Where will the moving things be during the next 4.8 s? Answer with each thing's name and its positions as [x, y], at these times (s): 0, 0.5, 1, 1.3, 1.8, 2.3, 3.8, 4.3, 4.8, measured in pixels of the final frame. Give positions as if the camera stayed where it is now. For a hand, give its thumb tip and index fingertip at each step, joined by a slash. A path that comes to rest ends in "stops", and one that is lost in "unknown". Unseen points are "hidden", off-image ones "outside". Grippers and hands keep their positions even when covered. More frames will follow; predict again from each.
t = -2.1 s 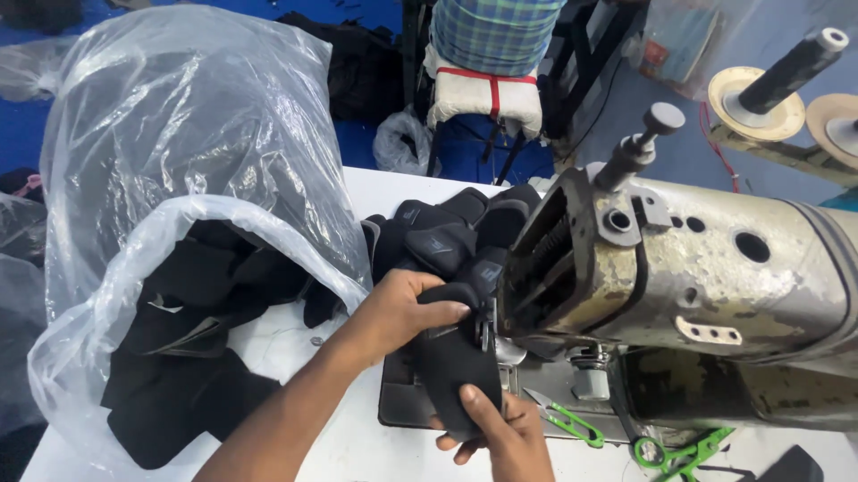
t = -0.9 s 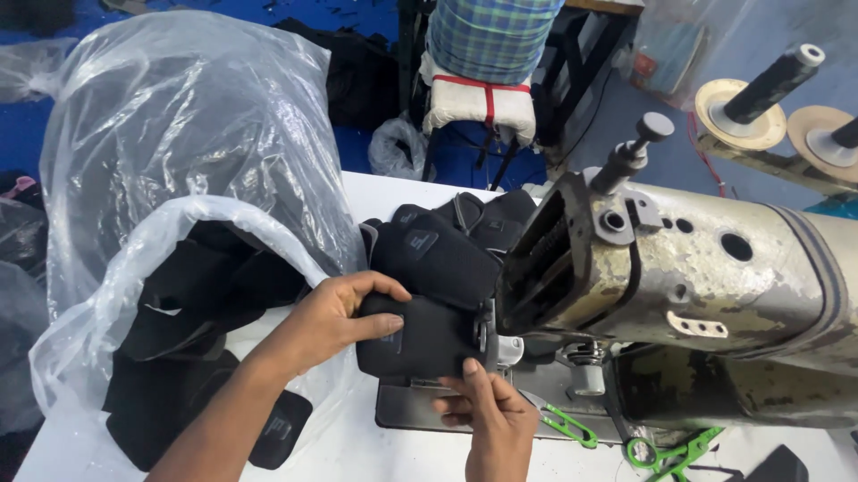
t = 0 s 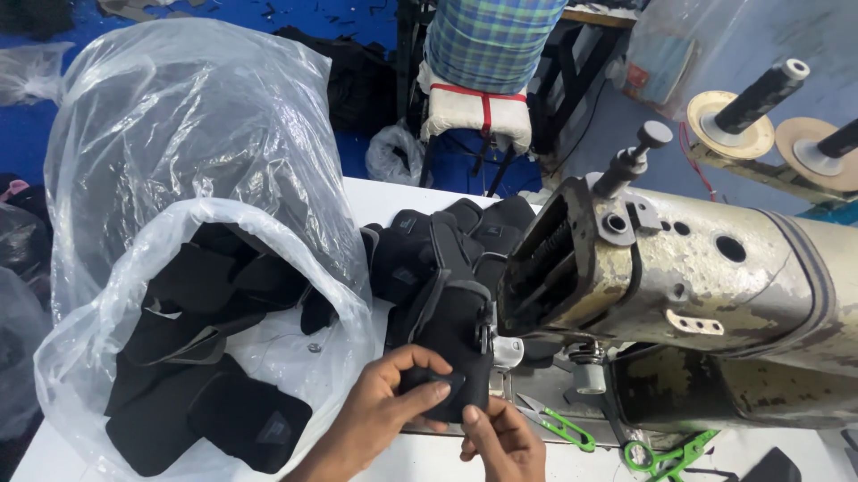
black padded fabric piece: [449, 351] [448, 343] [462, 312] stops
black padded fabric piece: [249, 420] [249, 420] [249, 420] [254, 420] [256, 417] outside [455, 438] [464, 439] [471, 382]
left hand: [444, 385]/[447, 374] [444, 384]/[426, 314] [396, 349]/[391, 316] [277, 452]/[311, 403] [265, 460]/[310, 405] outside [444, 437]/[451, 424] [463, 439]/[464, 417] [475, 345]/[477, 340]
right hand: [472, 413]/[469, 406] [469, 406]/[462, 404] [414, 481]/[419, 481] [415, 471]/[420, 465] [415, 481]/[420, 477] [544, 439]/[468, 434] [529, 466]/[530, 476] [517, 480]/[505, 458] [504, 409]/[494, 408]

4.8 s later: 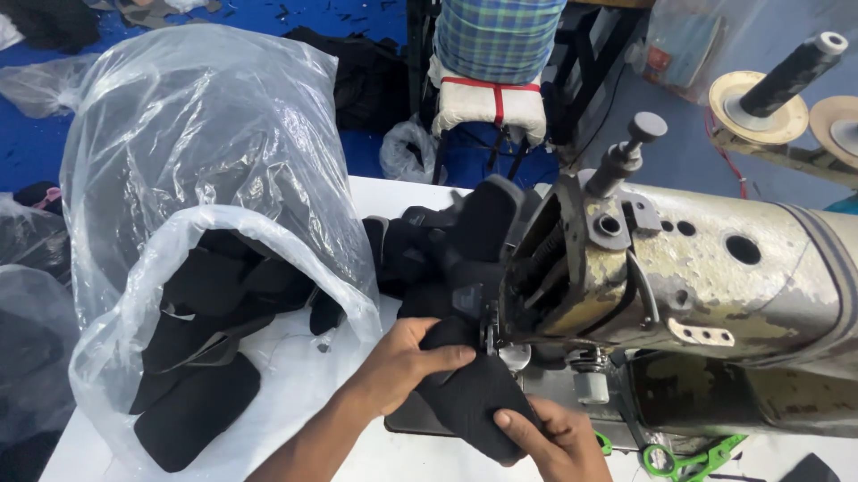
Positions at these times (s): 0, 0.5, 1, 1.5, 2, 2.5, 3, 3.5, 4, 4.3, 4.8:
black padded fabric piece: [472, 388] [463, 388] [458, 366] [441, 319] [426, 361] [451, 377] [456, 345] [463, 317] stops
black padded fabric piece: [198, 411] [198, 411] [198, 411] [198, 411] [198, 411] [198, 411] [198, 411] [198, 411] [202, 407] [262, 408] [446, 462]
left hand: [468, 353]/[473, 346] [466, 354]/[471, 347] [467, 332]/[475, 324] [441, 301]/[444, 284] [402, 372]/[417, 356] [436, 419]/[414, 345] [443, 379]/[424, 330] [451, 310]/[422, 261] [254, 425]/[197, 394] [278, 461]/[270, 416] [410, 458]/[424, 423]
right hand: [505, 417]/[496, 415] [488, 417]/[468, 426] [466, 399]/[452, 406] [462, 371]/[448, 385] [474, 376]/[461, 384] [487, 413]/[482, 397] [477, 403]/[474, 402] [445, 428]/[438, 436] [430, 444]/[429, 448] [435, 449]/[434, 452] [491, 481]/[499, 445]

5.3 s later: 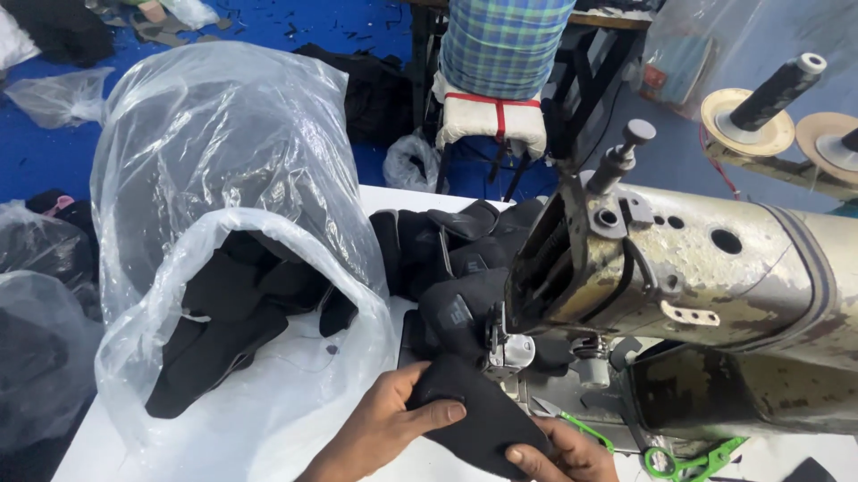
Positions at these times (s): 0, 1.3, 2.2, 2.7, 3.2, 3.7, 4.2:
black padded fabric piece: [480, 415] [475, 357] [435, 322] [443, 366] [458, 344] [454, 318] [461, 303]
left hand: [463, 408]/[466, 388] [473, 329]/[473, 329] [423, 317]/[425, 302] [430, 400]/[441, 390] [452, 369]/[461, 372] [447, 331]/[443, 328] [288, 291]/[264, 275]
right hand: [516, 450]/[519, 428] [478, 399]/[460, 407] [483, 361]/[465, 372] [491, 372]/[486, 366] [485, 405]/[485, 397] [465, 398]/[463, 399] [467, 431]/[470, 439]

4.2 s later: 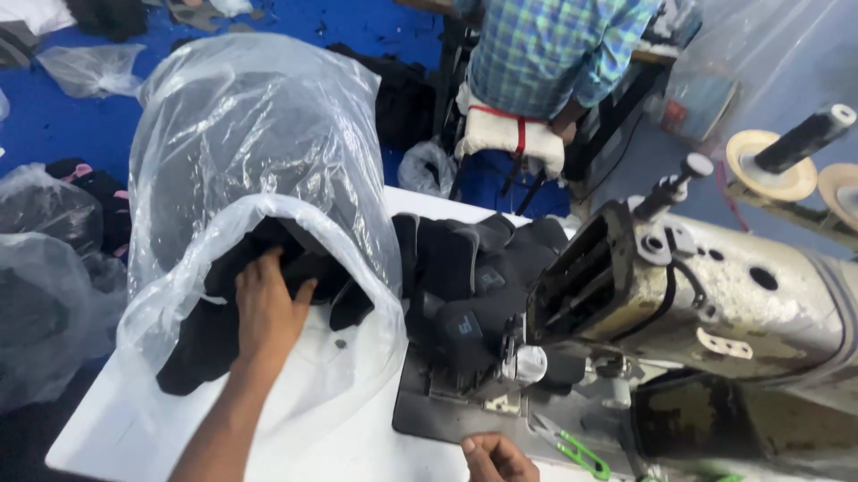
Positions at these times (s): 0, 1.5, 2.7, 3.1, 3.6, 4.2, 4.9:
black padded fabric piece: [248, 272] [494, 374] [485, 311] [454, 321] [453, 371] [471, 345] [487, 313]
left hand: [307, 277]/[285, 260] [490, 333]/[487, 340] [498, 279]/[501, 274] [449, 303]/[452, 296] [437, 390]/[443, 375] [468, 363]/[473, 361] [433, 293]/[426, 288]
right hand: [468, 434]/[470, 442] [522, 401]/[509, 401] [483, 348]/[461, 357] [497, 355]/[478, 367] [498, 369]/[494, 366] [497, 396]/[491, 402] [454, 417]/[452, 425]

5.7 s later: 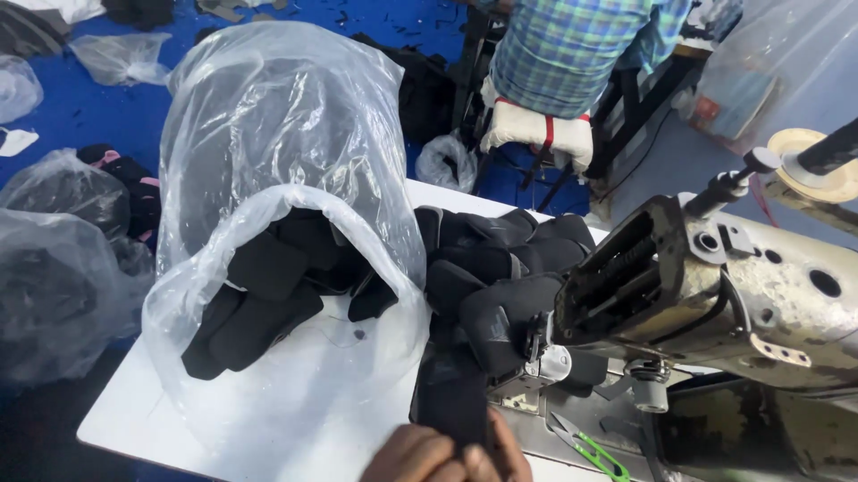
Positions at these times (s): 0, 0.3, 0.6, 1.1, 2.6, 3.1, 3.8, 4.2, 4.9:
black padded fabric piece: [452, 399] [488, 426] [505, 440] [517, 398] [510, 327] [496, 300] [487, 372] [496, 348] [511, 303]
left hand: [450, 460]/[444, 453] [458, 408]/[440, 366] [503, 437]/[502, 412] [514, 375]/[512, 373] [531, 293]/[523, 294] [499, 278]/[491, 276] [478, 398]/[482, 377] [490, 364]/[496, 361] [497, 300]/[481, 287]
right hand: [479, 443]/[477, 406] [514, 438]/[514, 411] [533, 463]/[532, 431] [535, 441]/[536, 427] [500, 362]/[476, 366] [507, 351]/[491, 364] [528, 376]/[521, 369] [512, 406]/[509, 398] [489, 409]/[481, 409]

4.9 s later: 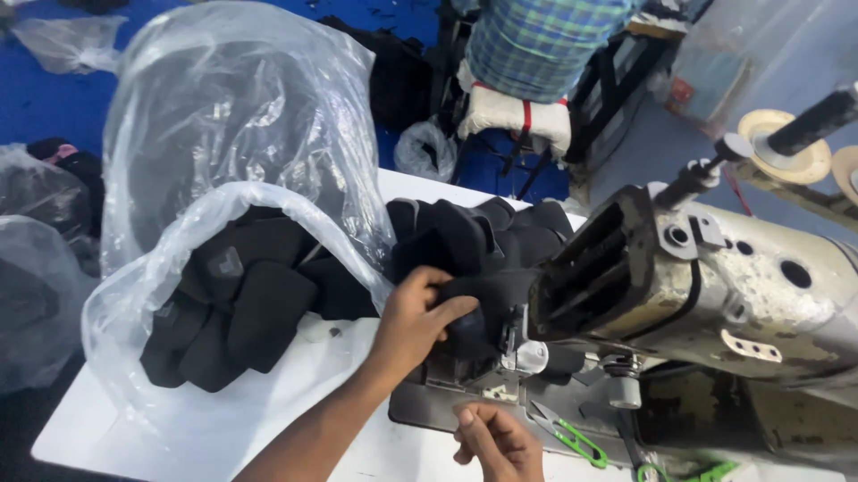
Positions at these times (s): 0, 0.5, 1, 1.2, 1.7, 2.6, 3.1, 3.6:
black padded fabric piece: [271, 315] [273, 314] [452, 425] [468, 444] [484, 433] [488, 376] [494, 367] [499, 315]
left hand: [471, 308]/[456, 294] [310, 319]/[270, 270] [434, 433]/[429, 377] [463, 454]/[460, 416] [473, 436]/[479, 400] [492, 347]/[492, 340] [502, 337]/[504, 329] [512, 292]/[511, 283]
right hand: [467, 417]/[460, 417] [464, 441]/[463, 428] [479, 470]/[482, 448] [486, 481]/[504, 452] [521, 481]/[520, 458] [512, 405]/[490, 409] [500, 403]/[481, 408] [485, 360]/[468, 364]

